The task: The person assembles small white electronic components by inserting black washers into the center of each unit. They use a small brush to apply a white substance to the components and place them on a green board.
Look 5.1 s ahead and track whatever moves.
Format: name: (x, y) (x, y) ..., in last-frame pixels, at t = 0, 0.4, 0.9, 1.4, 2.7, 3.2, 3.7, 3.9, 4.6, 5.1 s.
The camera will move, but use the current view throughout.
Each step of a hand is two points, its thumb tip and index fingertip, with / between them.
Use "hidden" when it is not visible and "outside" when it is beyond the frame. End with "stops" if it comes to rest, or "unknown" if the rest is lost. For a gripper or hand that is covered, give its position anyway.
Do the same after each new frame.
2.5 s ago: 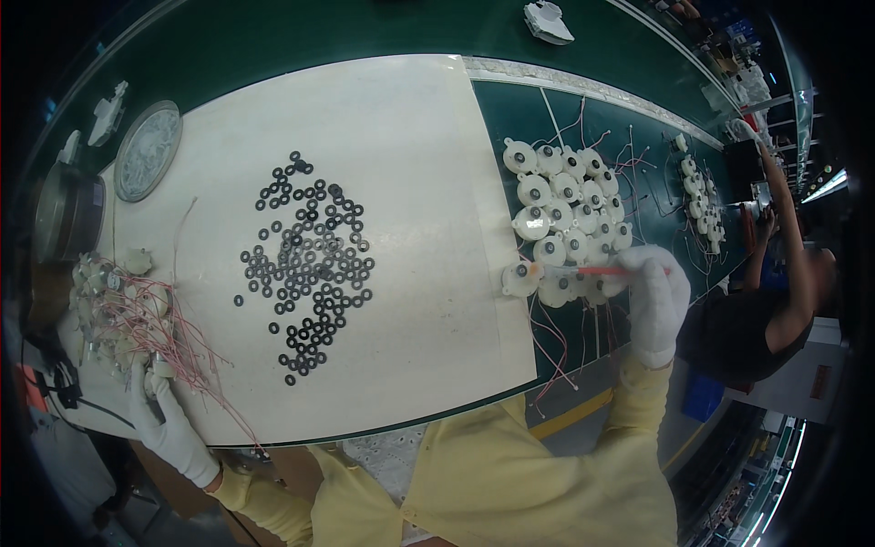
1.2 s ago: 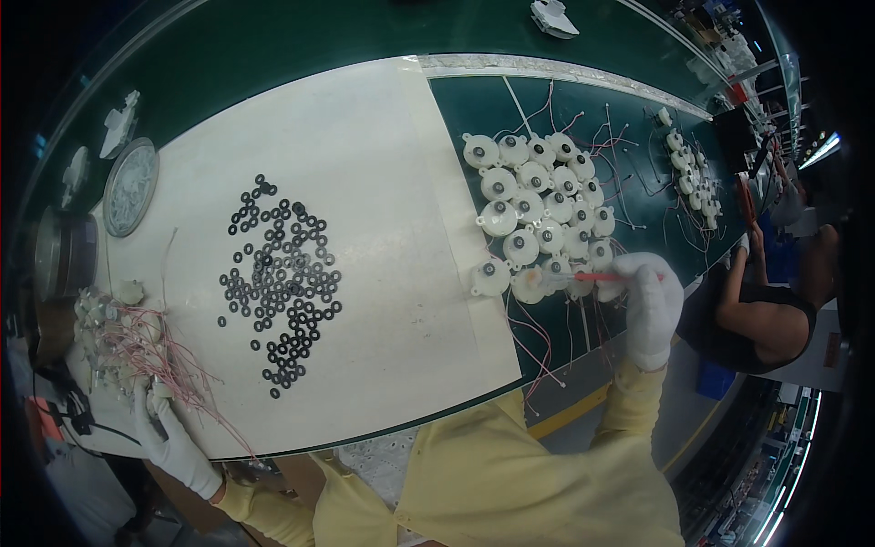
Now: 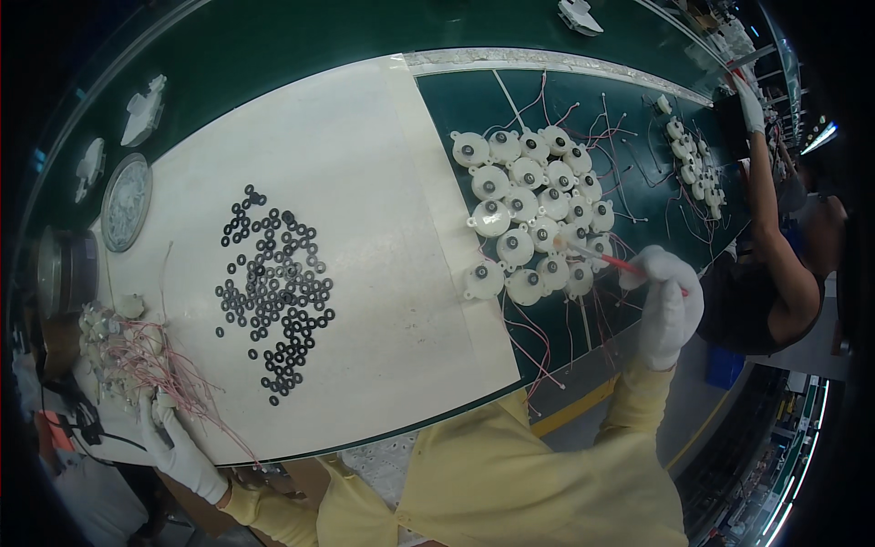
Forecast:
small red-handled brush: (604, 258) (589, 257) (587, 260) (586, 259) (595, 233) (589, 259) (587, 257) (599, 259) (573, 206) (584, 210)
right hand: (666, 283)/(646, 263) (638, 294)/(627, 276) (636, 293)/(624, 280) (637, 293)/(625, 280) (641, 269)/(634, 256) (642, 291)/(634, 281) (639, 290)/(630, 278) (650, 295)/(640, 278) (623, 244)/(612, 233) (636, 248)/(624, 235)

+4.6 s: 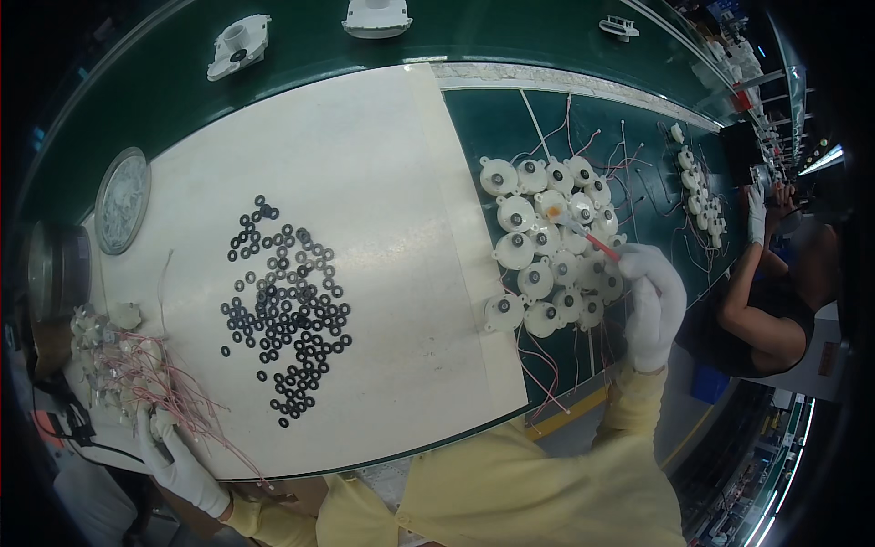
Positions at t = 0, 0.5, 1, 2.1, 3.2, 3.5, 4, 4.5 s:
small red-handled brush: (589, 237) (599, 241) (619, 241) (596, 189) (600, 193) (597, 199) (595, 201) (612, 206)
right hand: (634, 277)/(624, 266) (645, 282)/(635, 268) (670, 279)/(653, 263) (655, 219)/(630, 201) (655, 229)/(638, 213) (652, 233)/(635, 217) (649, 239)/(634, 220) (665, 246)/(649, 223)

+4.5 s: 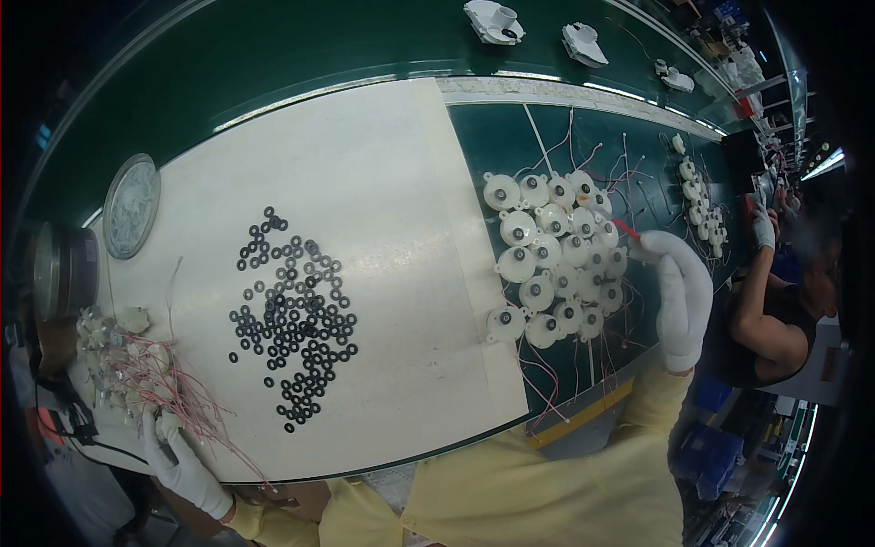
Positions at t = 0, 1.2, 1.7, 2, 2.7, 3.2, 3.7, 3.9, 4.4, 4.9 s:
small red-handled brush: (612, 220) (620, 216) (631, 225) (620, 220) (626, 219) (626, 241) (611, 254) (612, 258) (613, 256) (612, 264)
right hand: (664, 259)/(649, 236) (661, 259)/(647, 234) (670, 267)/(655, 242) (662, 261)/(646, 238) (670, 259)/(654, 238) (671, 283)/(654, 262) (654, 295)/(636, 277) (653, 300)/(635, 286) (655, 298)/(640, 275) (637, 313)/(636, 289)

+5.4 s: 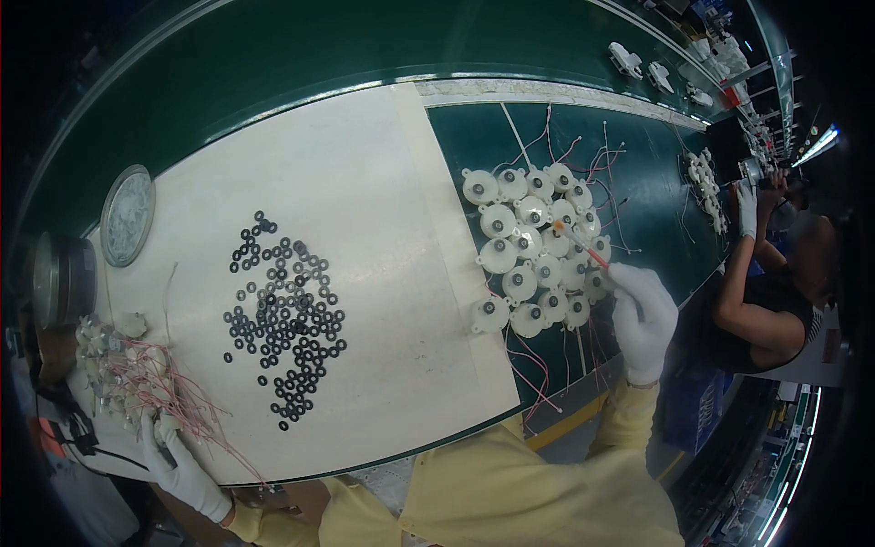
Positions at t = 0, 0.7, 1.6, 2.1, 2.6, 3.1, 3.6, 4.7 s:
small red-handled brush: (589, 250) (586, 252) (601, 234) (591, 236) (597, 242) (605, 249) (617, 255) (622, 263)
right hand: (621, 291)/(615, 269) (619, 295)/(610, 267) (637, 274)/(629, 245) (636, 263)/(623, 241) (640, 274)/(630, 250) (645, 279)/(634, 256) (656, 288)/(649, 265) (654, 296)/(650, 274)

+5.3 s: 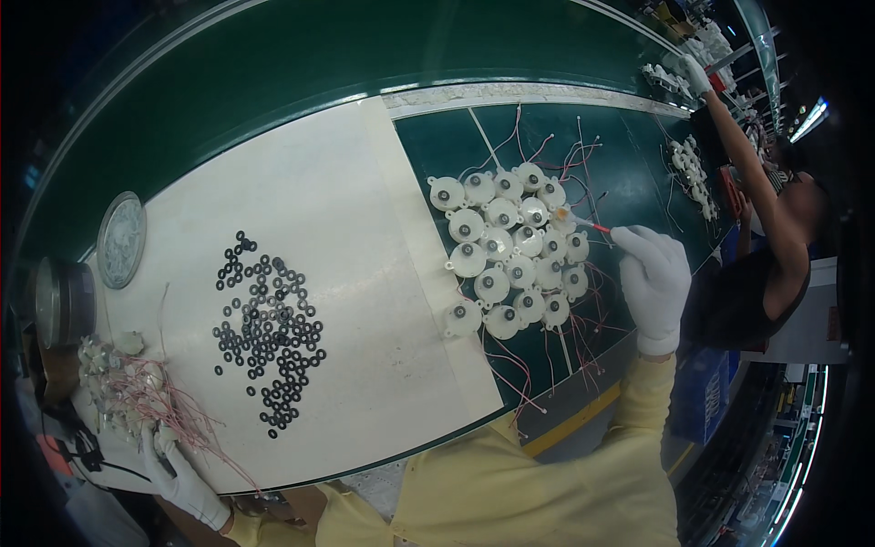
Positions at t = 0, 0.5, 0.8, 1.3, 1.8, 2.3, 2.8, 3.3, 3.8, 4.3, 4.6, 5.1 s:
small red-handled brush: (595, 226) (595, 224) (616, 240) (606, 253) (604, 254) (606, 253) (614, 262) (606, 261) (591, 282) (589, 281) (586, 278) (614, 282)
right hand: (633, 254)/(621, 234) (634, 251)/(624, 232) (650, 271)/(643, 246) (639, 284)/(633, 258) (639, 286)/(633, 261) (640, 285)/(633, 260) (644, 286)/(636, 263) (638, 282)/(629, 262) (619, 298)/(613, 277) (618, 296)/(612, 277) (615, 294)/(608, 274) (634, 308)/(627, 286)

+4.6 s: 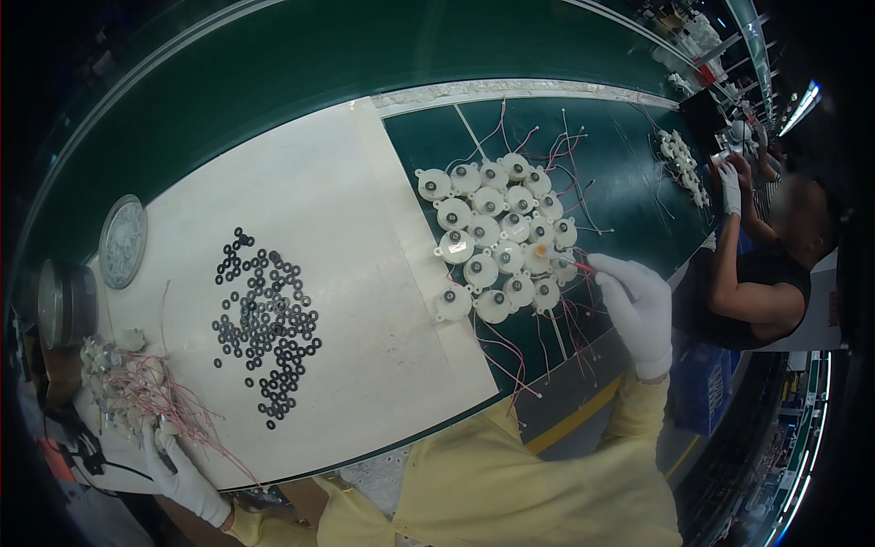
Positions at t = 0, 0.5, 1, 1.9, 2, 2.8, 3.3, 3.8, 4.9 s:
small red-handled brush: (576, 264) (604, 267) (586, 275) (603, 270) (600, 270) (598, 280) (592, 275) (593, 275) (577, 299)
right hand: (605, 278)/(598, 259) (626, 292)/(618, 272) (611, 294)/(601, 275) (628, 293)/(623, 272) (628, 292)/(623, 271) (629, 297)/(623, 283) (625, 293)/(617, 278) (627, 295)/(619, 280) (611, 314)/(603, 296)

